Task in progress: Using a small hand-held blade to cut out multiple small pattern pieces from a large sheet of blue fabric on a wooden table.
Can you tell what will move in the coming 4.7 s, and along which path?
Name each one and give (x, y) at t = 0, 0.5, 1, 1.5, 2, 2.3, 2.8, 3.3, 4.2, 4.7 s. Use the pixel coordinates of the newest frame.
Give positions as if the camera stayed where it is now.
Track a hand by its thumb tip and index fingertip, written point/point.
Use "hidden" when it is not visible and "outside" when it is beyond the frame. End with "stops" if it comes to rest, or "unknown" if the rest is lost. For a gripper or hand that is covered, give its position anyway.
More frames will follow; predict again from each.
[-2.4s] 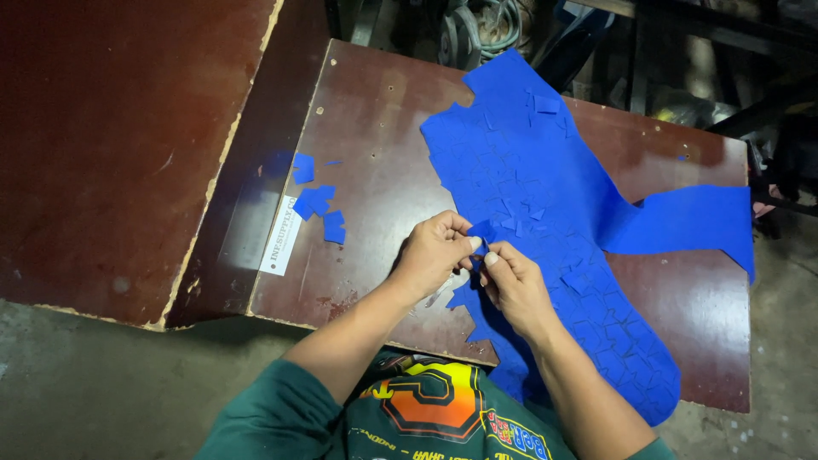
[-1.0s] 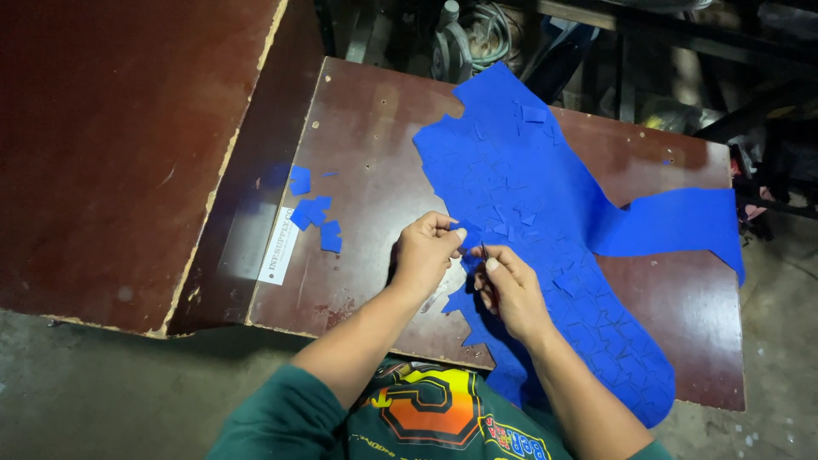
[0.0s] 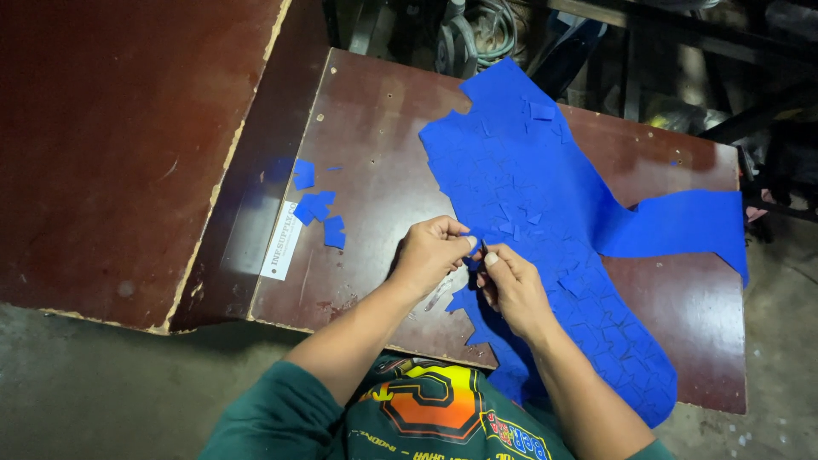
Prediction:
small thread snips: (486, 254) (485, 254) (485, 254) (486, 254) (487, 254) (489, 253) (514, 253) (494, 260) (483, 256) (486, 252)
right hand: (490, 257)/(473, 262) (488, 258)/(473, 261) (489, 257)/(472, 262) (490, 257)/(473, 262) (491, 256)/(474, 262) (495, 255)/(479, 257) (489, 260)/(495, 245) (497, 253)/(476, 252) (487, 255)/(477, 281) (489, 253)/(478, 275)

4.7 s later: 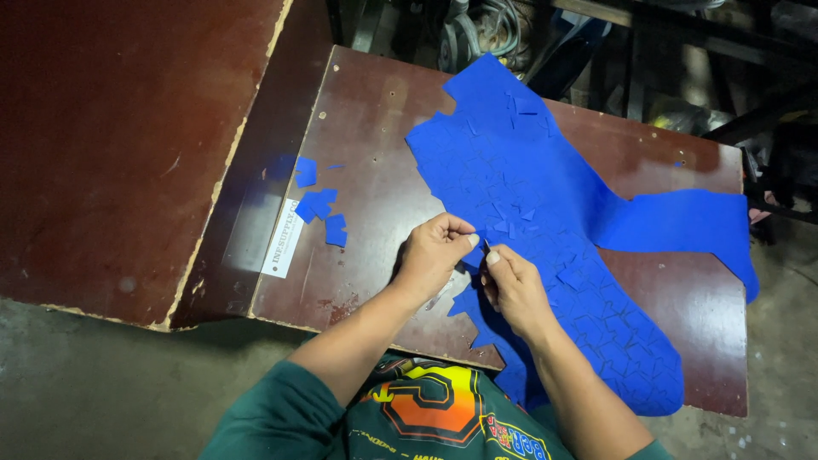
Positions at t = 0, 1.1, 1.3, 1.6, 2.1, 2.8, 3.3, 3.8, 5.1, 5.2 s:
large blue fabric sheet: (543, 231) (544, 231) (544, 231) (545, 231) (545, 231) (545, 231) (550, 234) (550, 234) (550, 212) (549, 210)
small thread snips: (488, 252) (489, 250) (489, 250) (489, 250) (487, 248) (491, 247) (498, 261) (494, 255) (538, 240) (537, 238)
small blue fabric pattern piece: hidden hidden hidden hidden hidden hidden (458, 252) (436, 250) (360, 216) (360, 216)
left hand: (473, 241)/(473, 233) (478, 248)/(477, 241) (479, 248)/(477, 243) (479, 249)/(478, 243) (477, 246)/(477, 240) (474, 248)/(478, 241) (449, 249)/(459, 226) (421, 250)/(438, 224) (470, 275)/(473, 253) (471, 274)/(472, 253)
right hand: (491, 254)/(480, 275) (494, 253)/(479, 265) (494, 253)/(481, 268) (493, 251)/(480, 266) (492, 252)/(478, 263) (496, 253)/(482, 263) (502, 249)/(482, 250) (498, 253)/(477, 251) (531, 249)/(543, 230) (530, 248)/(542, 230)

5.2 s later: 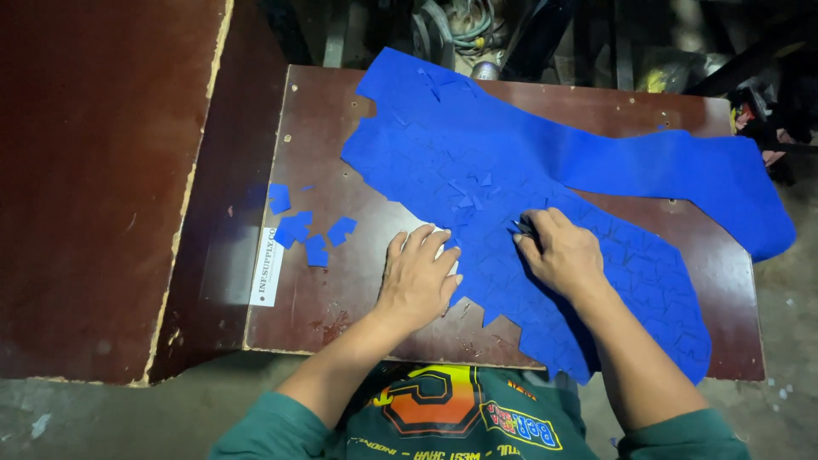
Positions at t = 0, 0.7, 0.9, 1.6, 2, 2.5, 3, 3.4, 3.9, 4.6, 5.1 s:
large blue fabric sheet: (529, 198) (535, 190) (541, 184) (548, 186) stops
small thread snips: (523, 227) (526, 229) (536, 221) (544, 222) (543, 224) (545, 223) (549, 224) (564, 240) (573, 245) (561, 238) (557, 237)
left hand: (458, 275)/(456, 254) (474, 284)/(470, 248) (481, 284)/(480, 246) (479, 271)/(479, 242) (456, 246)/(459, 219) (404, 197)/(402, 173) (453, 257)/(451, 227) (463, 264)/(462, 232) (493, 268)/(485, 253) (505, 273)/(480, 260) (519, 273)/(496, 263)
right hand: (517, 239)/(526, 218) (517, 239)/(529, 217) (527, 232)/(539, 209) (536, 231)/(545, 208) (536, 231)/(547, 209) (538, 234)/(547, 210) (547, 231)/(551, 209) (560, 250)/(565, 225) (565, 251)/(578, 232) (556, 243)/(566, 225) (547, 243)/(560, 220)

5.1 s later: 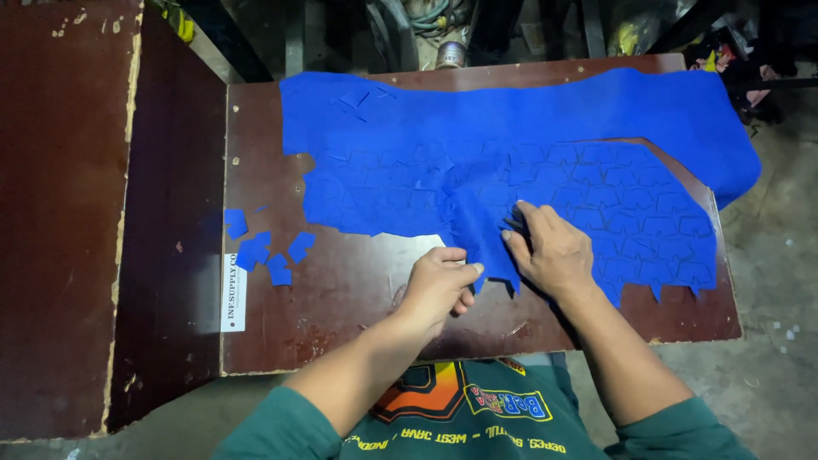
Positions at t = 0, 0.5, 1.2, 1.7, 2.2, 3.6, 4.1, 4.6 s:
small thread snips: (516, 224) (513, 228) (512, 305) (522, 299) (517, 291) (513, 283) (510, 275) (508, 271)
left hand: (481, 266)/(462, 257) (478, 250)/(481, 255) (493, 236)/(492, 247) (504, 247)/(496, 254) (508, 251)/(501, 256) (499, 254)/(493, 252) stops
right hand: (507, 231)/(517, 206) (504, 238)/(511, 211) (512, 289)/(490, 286) (520, 276)/(496, 272) (517, 275)/(495, 275) (514, 278)/(494, 279) (509, 273)/(491, 280) (507, 269)/(489, 279)

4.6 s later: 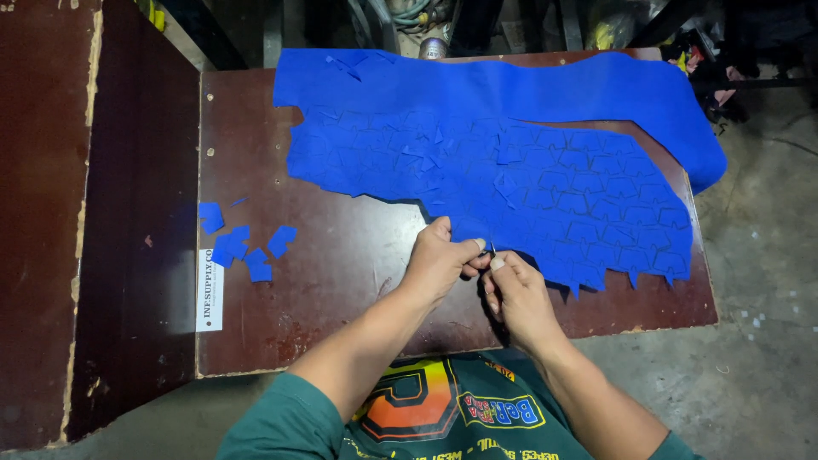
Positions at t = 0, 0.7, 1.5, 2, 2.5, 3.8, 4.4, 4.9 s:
left hand: (483, 243)/(477, 240) (484, 247)/(479, 244) (486, 250)/(475, 248) (477, 240)/(476, 245) (476, 241)/(475, 250) stops
right hand: (492, 258)/(474, 268) (494, 257)/(477, 270) (495, 256)/(482, 274) (494, 256)/(481, 266) (495, 253)/(480, 263) (493, 248)/(482, 274) (493, 245)/(484, 273) (493, 257)/(481, 286)

